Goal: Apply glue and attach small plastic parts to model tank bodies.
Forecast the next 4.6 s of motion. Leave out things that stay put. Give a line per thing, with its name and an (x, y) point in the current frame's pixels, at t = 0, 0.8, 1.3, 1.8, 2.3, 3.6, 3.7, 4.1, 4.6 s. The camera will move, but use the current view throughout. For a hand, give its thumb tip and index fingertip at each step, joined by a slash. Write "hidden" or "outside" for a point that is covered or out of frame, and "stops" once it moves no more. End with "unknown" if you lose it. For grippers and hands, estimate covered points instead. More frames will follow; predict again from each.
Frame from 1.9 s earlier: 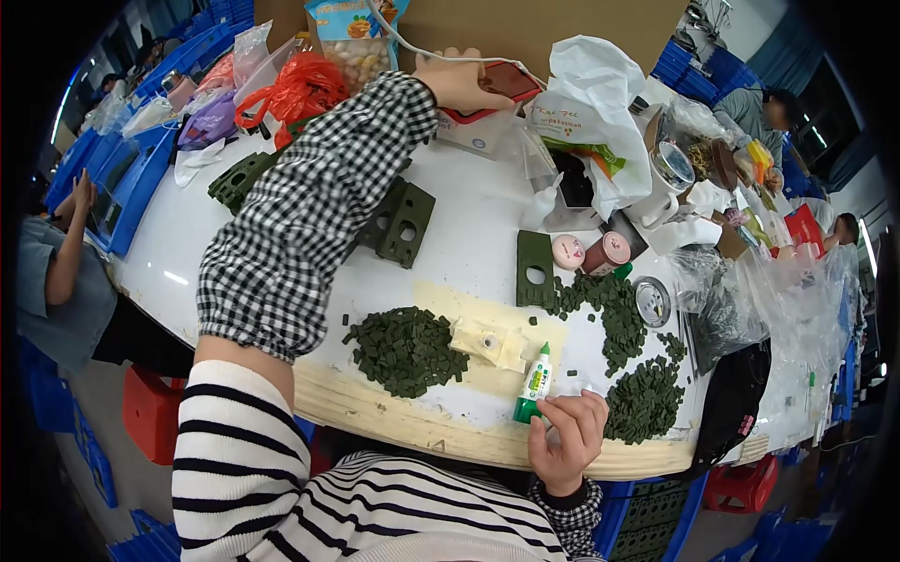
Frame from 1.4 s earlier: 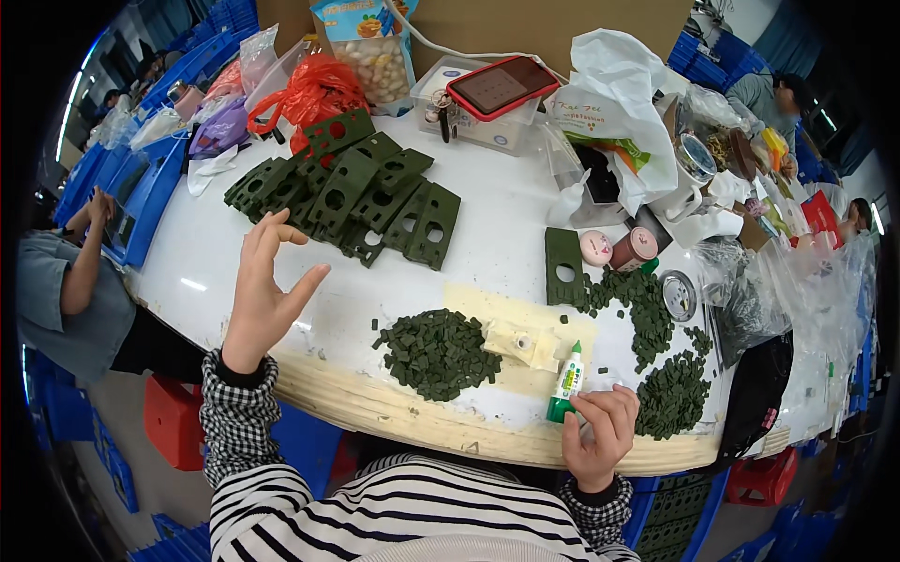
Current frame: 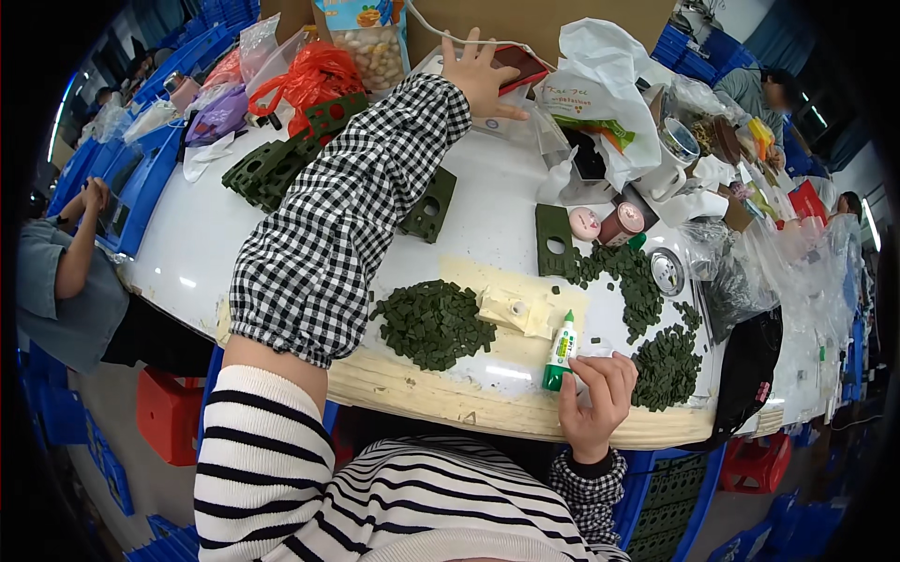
red smartphone: (517, 66) (487, 74) (487, 74) (487, 74) (487, 74) hidden hidden hidden hidden
green plastic tank body: (401, 195) (401, 195) (411, 172) (420, 258) (441, 401) (440, 416) (452, 428) (413, 399) (293, 346)
white and green glue bottle: (561, 353) (561, 353) (561, 353) (561, 353) (561, 353) (561, 353) (561, 353) (561, 353) (596, 364)
left hand: (520, 120)/(513, 70) (387, 246)/(377, 192) (439, 241)/(438, 201) (421, 257)/(411, 225) (396, 437)/(417, 404) (433, 444)/(448, 367) (434, 433)/(452, 365) (404, 433)/(418, 354) (308, 363)/(272, 315)

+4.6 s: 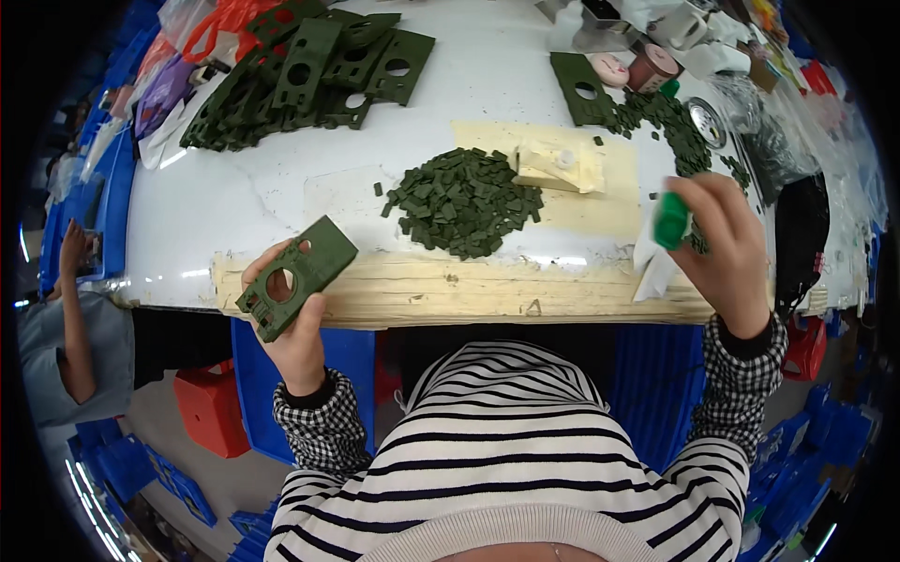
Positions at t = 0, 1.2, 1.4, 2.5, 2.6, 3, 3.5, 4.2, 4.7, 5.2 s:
green plastic tank body: (297, 277) (298, 244) (298, 244) (298, 244) (298, 244) (298, 244) (298, 244) (298, 244) (298, 244) (285, 247)
white and green glue bottle: (671, 219) (717, 289) (722, 304) (713, 290) (712, 290) (701, 289) (697, 285) (725, 287) (711, 278) (840, 344)
white tissue: (651, 260) (651, 260) (660, 249) (648, 245) (649, 246) (654, 257) (658, 262) (651, 247) (639, 258) (651, 239)
left hand: (323, 293)/(267, 252) (583, 287)/(595, 258) (622, 271)/(631, 251) (635, 290)/(637, 286) (637, 293)/(638, 287) (644, 305)/(641, 301) (652, 307)/(653, 306) (646, 263)/(647, 260) (519, 297)/(516, 283) (298, 283)/(248, 262)
right hand: (680, 227)/(685, 191) (729, 287)/(711, 272) (734, 301)/(716, 282) (740, 287)/(711, 274) (737, 286)/(709, 272) (728, 279)/(693, 270) (728, 269)/(687, 276) (752, 287)/(720, 282) (747, 285)/(721, 246) (838, 345)/(826, 300)

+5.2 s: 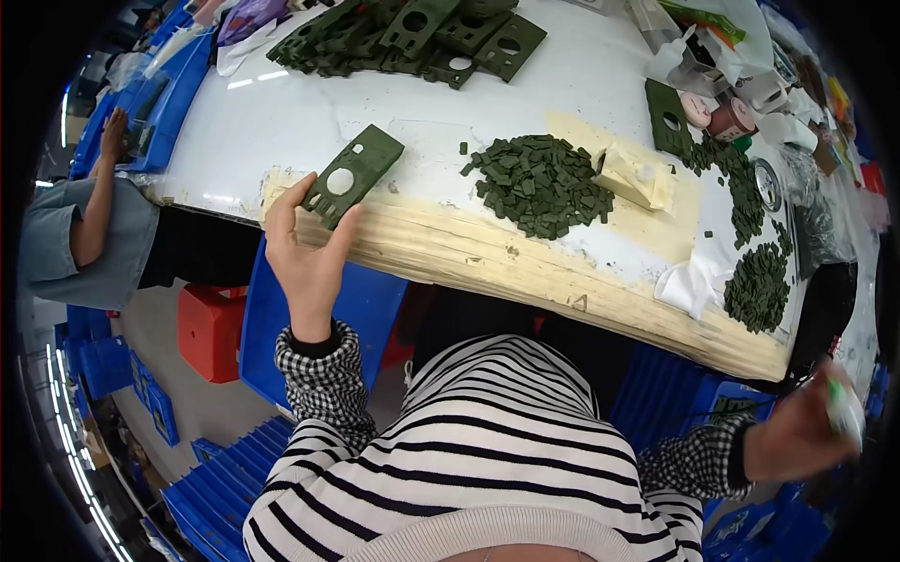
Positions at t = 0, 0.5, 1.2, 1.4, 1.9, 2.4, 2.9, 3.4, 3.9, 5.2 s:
green plastic tank body: (352, 174) (590, 315) (585, 303) (586, 302) hidden hidden hidden (585, 304) (584, 301) (586, 350)
white and green glue bottle: (842, 410) (736, 344) (694, 318) (695, 319) (691, 319) (691, 320) (692, 322) (697, 322) (691, 325) (683, 320)
left hand: (352, 214)/(308, 178) (549, 357)/(569, 270) (553, 344)/(571, 261) (550, 341)/(573, 265) unknown
right hand: (840, 412)/(838, 369) (777, 397)/(741, 316) (703, 332)/(688, 293) (699, 336)/(688, 293) (687, 336)/(692, 289) (695, 336)/(688, 291) (698, 339)/(690, 292) (706, 338)/(694, 293) (690, 341)/(696, 293) (697, 344)/(682, 291)

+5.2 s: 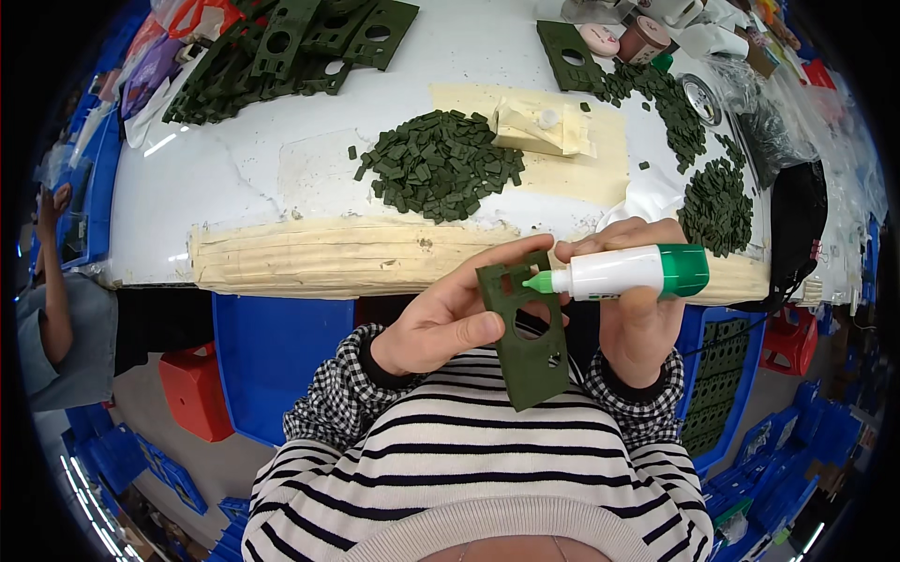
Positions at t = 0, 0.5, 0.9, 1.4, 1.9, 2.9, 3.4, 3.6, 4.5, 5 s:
green plastic tank body: (525, 329) (529, 330) (528, 330) (526, 329) (523, 330) (519, 331) (499, 341) stops
white and green glue bottle: (622, 273) (607, 274) (605, 275) (603, 277) (606, 277) (609, 270) (628, 260) stops
left hand: (500, 317)/(532, 236) (514, 320)/(537, 236) (512, 322)/(538, 241) (512, 324)/(539, 244) (508, 317)/(537, 241) (501, 315)/(538, 239) (477, 326)/(535, 256) stops
right hand: (641, 300)/(616, 239) (599, 310)/(596, 240) (589, 307)/(597, 239) (613, 308)/(592, 240) (614, 307)/(595, 241) (629, 297)/(602, 237) (662, 281)/(619, 227) (658, 285)/(617, 228) (653, 286)/(610, 232) (660, 283)/(613, 234)

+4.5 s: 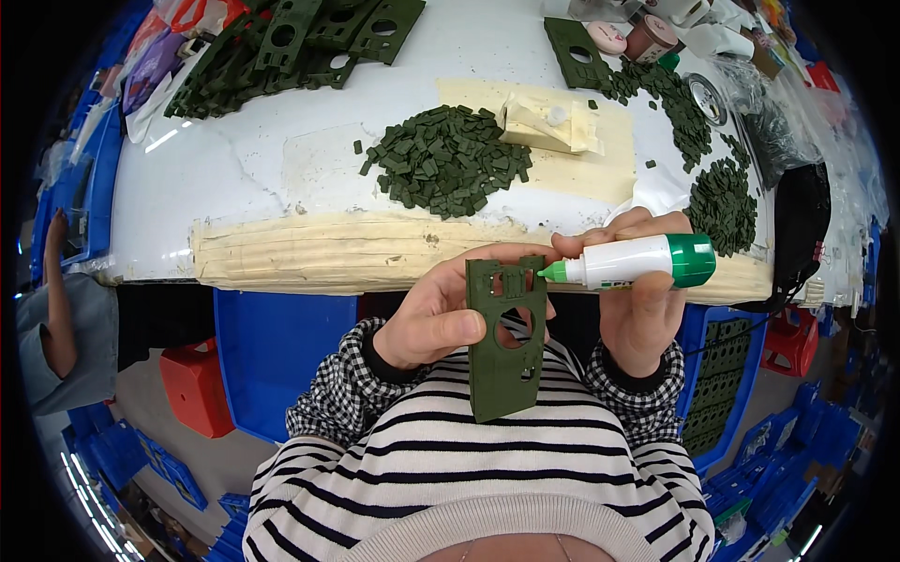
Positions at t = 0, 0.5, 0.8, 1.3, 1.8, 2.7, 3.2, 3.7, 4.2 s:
green plastic tank body: (506, 336) (505, 335) (502, 333) (501, 332) (500, 333) (208, 184) stops
green plastic tank body: (288, 31) (288, 31) (288, 31) (288, 31) (288, 31) (288, 31) (276, 20) (507, 244) (507, 263)
white and green glue bottle: (630, 263) (632, 260) (628, 264) (626, 265) (629, 261) (695, 229) (703, 252) (644, 232) (645, 239)
left hand: (485, 320)/(537, 246) (483, 319)/(539, 250) (482, 309)/(541, 242) (479, 310)/(540, 243) (473, 311)/(535, 245) (259, 144)/(202, 122) (278, 59)/(247, 29) (495, 295)/(478, 204) (495, 320)/(479, 225)
right hand: (663, 284)/(619, 230) (669, 282)/(621, 232) (656, 284)/(617, 230) (649, 285)/(613, 233) (677, 275)/(620, 232) (736, 240)/(689, 210) (741, 269)/(697, 229) (688, 244)/(625, 206) (678, 262)/(640, 204)

